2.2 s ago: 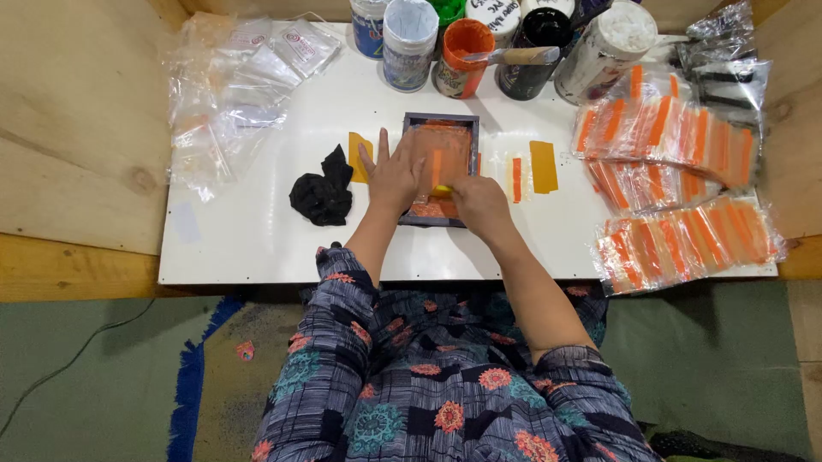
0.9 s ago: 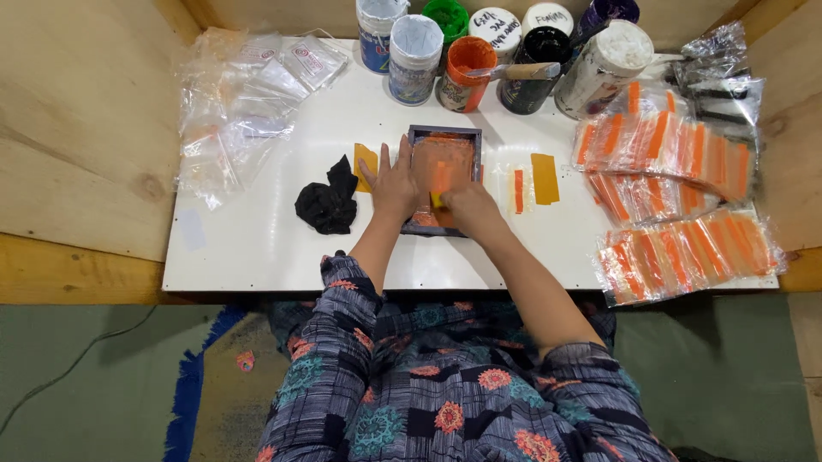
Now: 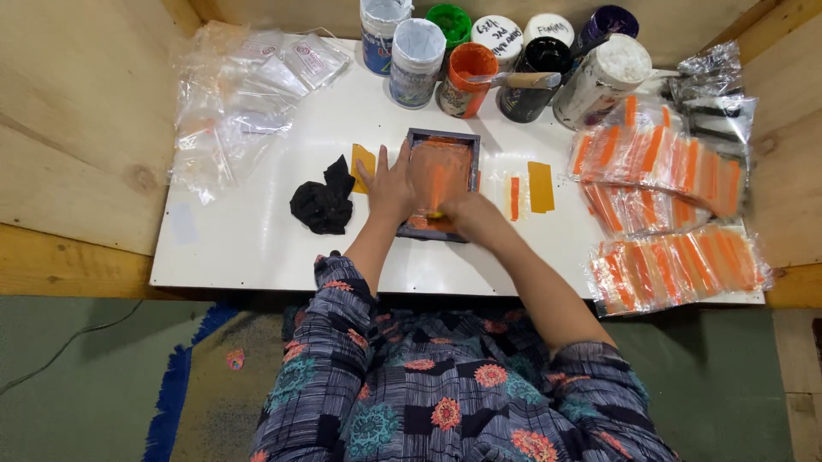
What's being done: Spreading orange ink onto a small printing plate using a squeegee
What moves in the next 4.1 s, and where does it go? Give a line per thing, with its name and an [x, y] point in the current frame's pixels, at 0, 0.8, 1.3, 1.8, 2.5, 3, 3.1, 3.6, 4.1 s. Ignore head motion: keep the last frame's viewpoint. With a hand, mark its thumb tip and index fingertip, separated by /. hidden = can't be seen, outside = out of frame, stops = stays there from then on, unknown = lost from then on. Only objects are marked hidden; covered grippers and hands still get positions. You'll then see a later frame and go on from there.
small yellow squeegee: [438, 214] [444, 172] [434, 212] [439, 166] [431, 176] [457, 151] [455, 158] [447, 172] [435, 214]
right hand: [447, 218]/[440, 217] [459, 170]/[455, 170] [446, 216]/[439, 215] [449, 167]/[445, 171] [436, 186]/[439, 187] [463, 153]/[458, 152] [460, 162]/[455, 158] [452, 177]/[455, 180] [449, 220]/[444, 216]

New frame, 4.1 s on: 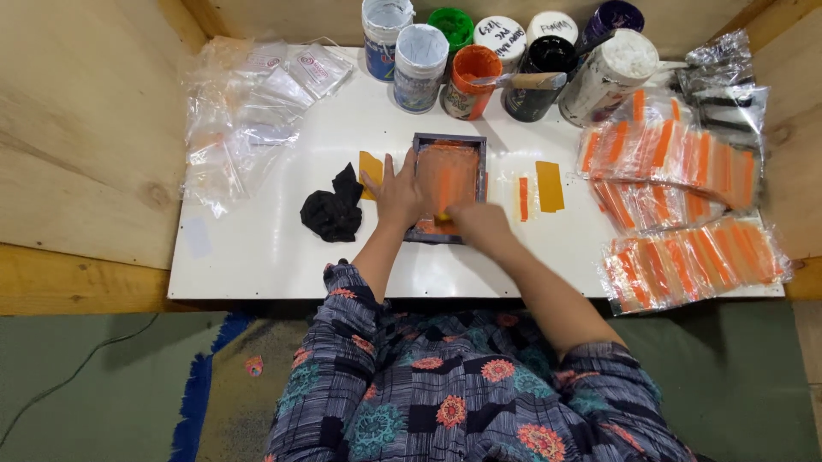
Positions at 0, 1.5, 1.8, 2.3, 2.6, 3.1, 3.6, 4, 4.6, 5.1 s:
small yellow squeegee: [444, 217] [452, 226] [464, 224] [468, 189] [445, 172] [451, 159] [444, 218] [442, 156] [454, 154] [441, 211]
right hand: [458, 223]/[453, 219] [459, 212]/[456, 223] [467, 213]/[471, 221] [474, 189]/[474, 188] [448, 178]/[449, 175] [457, 163]/[458, 162] [450, 221]/[449, 224] [447, 157]/[449, 159] [455, 160]/[456, 158] [445, 220]/[442, 214]

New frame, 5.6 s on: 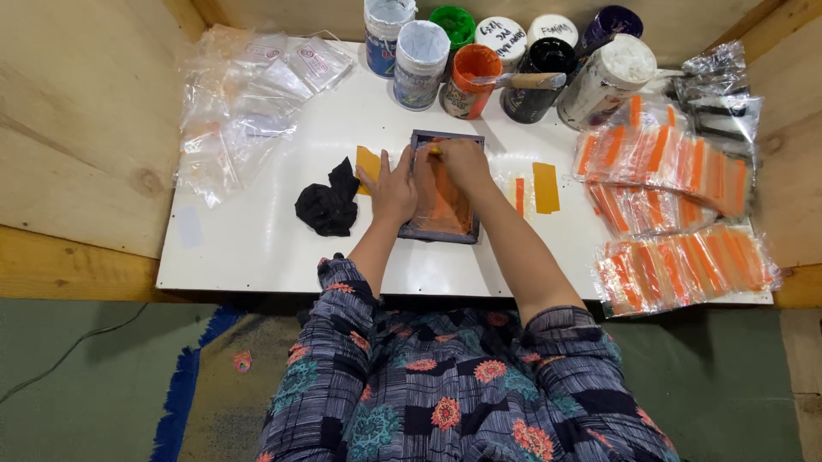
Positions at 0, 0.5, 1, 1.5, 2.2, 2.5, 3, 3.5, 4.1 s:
small yellow squeegee: [435, 149] [446, 169] [442, 204] [445, 144] [436, 208] [452, 195] [463, 161] [436, 211] [448, 224]
right hand: [440, 155]/[436, 154] [450, 180]/[454, 179] [451, 213]/[451, 214] [451, 148]/[449, 148] [444, 211]/[441, 213] [457, 198]/[453, 190] [473, 155]/[468, 147] [440, 215]/[436, 207] [461, 223]/[461, 231]

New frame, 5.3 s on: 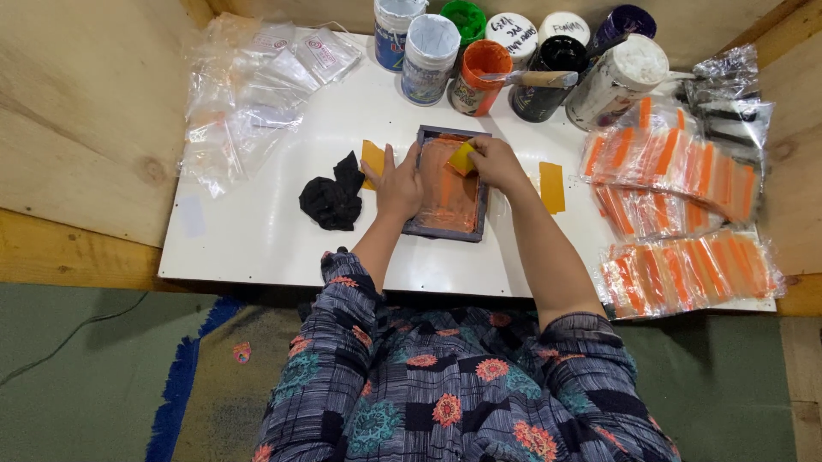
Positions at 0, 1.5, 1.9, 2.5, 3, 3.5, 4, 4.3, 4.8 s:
small yellow squeegee: [462, 159] [435, 197] [456, 143] [444, 209] [440, 161] [447, 180] [449, 169] [439, 212] [444, 141]
right hand: [471, 152]/[465, 145] [433, 207]/[438, 200] [460, 149]/[458, 146] [450, 214]/[449, 216] [434, 169]/[434, 164] [455, 187]/[453, 187] [456, 171]/[453, 171] [449, 216]/[446, 213] [451, 142]/[449, 144]

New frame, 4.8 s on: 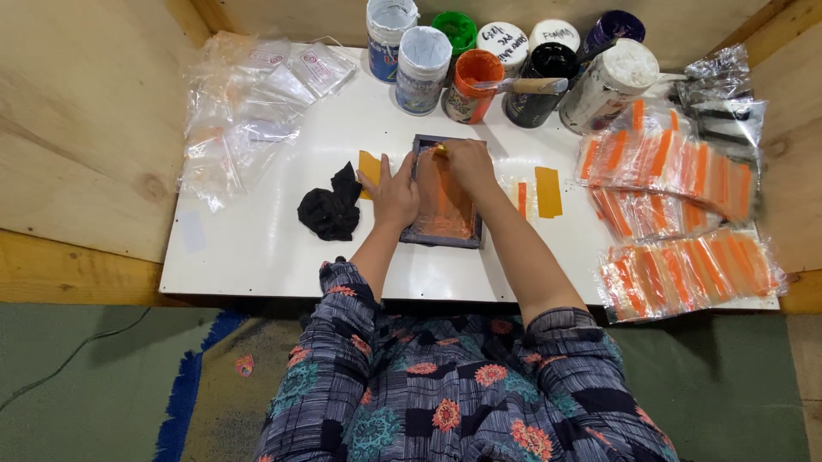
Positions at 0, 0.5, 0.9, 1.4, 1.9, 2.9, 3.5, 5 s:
small yellow squeegee: [441, 150] [433, 203] [450, 168] [447, 188] [449, 189] [442, 218] [441, 164] [447, 160]
right hand: [448, 151]/[446, 153] [436, 215]/[435, 207] [457, 174]/[457, 172] [453, 191]/[452, 191] [456, 195]/[458, 195] [452, 224]/[449, 224] [450, 166]/[448, 165] [449, 165]/[448, 166]

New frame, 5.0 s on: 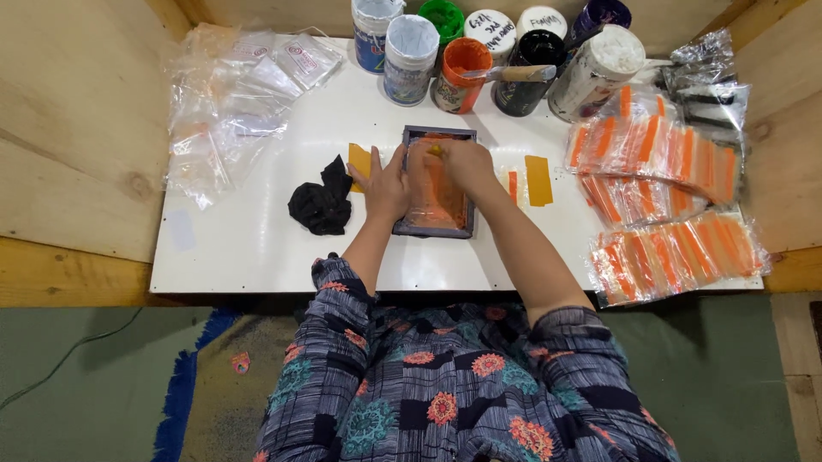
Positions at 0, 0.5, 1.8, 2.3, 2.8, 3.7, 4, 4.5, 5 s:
small yellow squeegee: [437, 150] [422, 198] [440, 195] [451, 148] [446, 195] [438, 199] [434, 214] [445, 226] [451, 227]
left hand: [399, 174]/[404, 148] [400, 173]/[404, 147] [398, 172]/[402, 146] [398, 174]/[403, 147] [399, 172]/[403, 146] [399, 172]/[403, 146] [399, 172]/[403, 146] [392, 168]/[395, 142] [383, 188]/[390, 171]
right hand: [439, 155]/[438, 156] [427, 206]/[425, 205] [442, 206]/[442, 206] [458, 154]/[449, 146] [457, 203]/[450, 197] [445, 203]/[442, 203] [444, 212]/[443, 218] [450, 234]/[447, 221] [521, 202]/[509, 189]

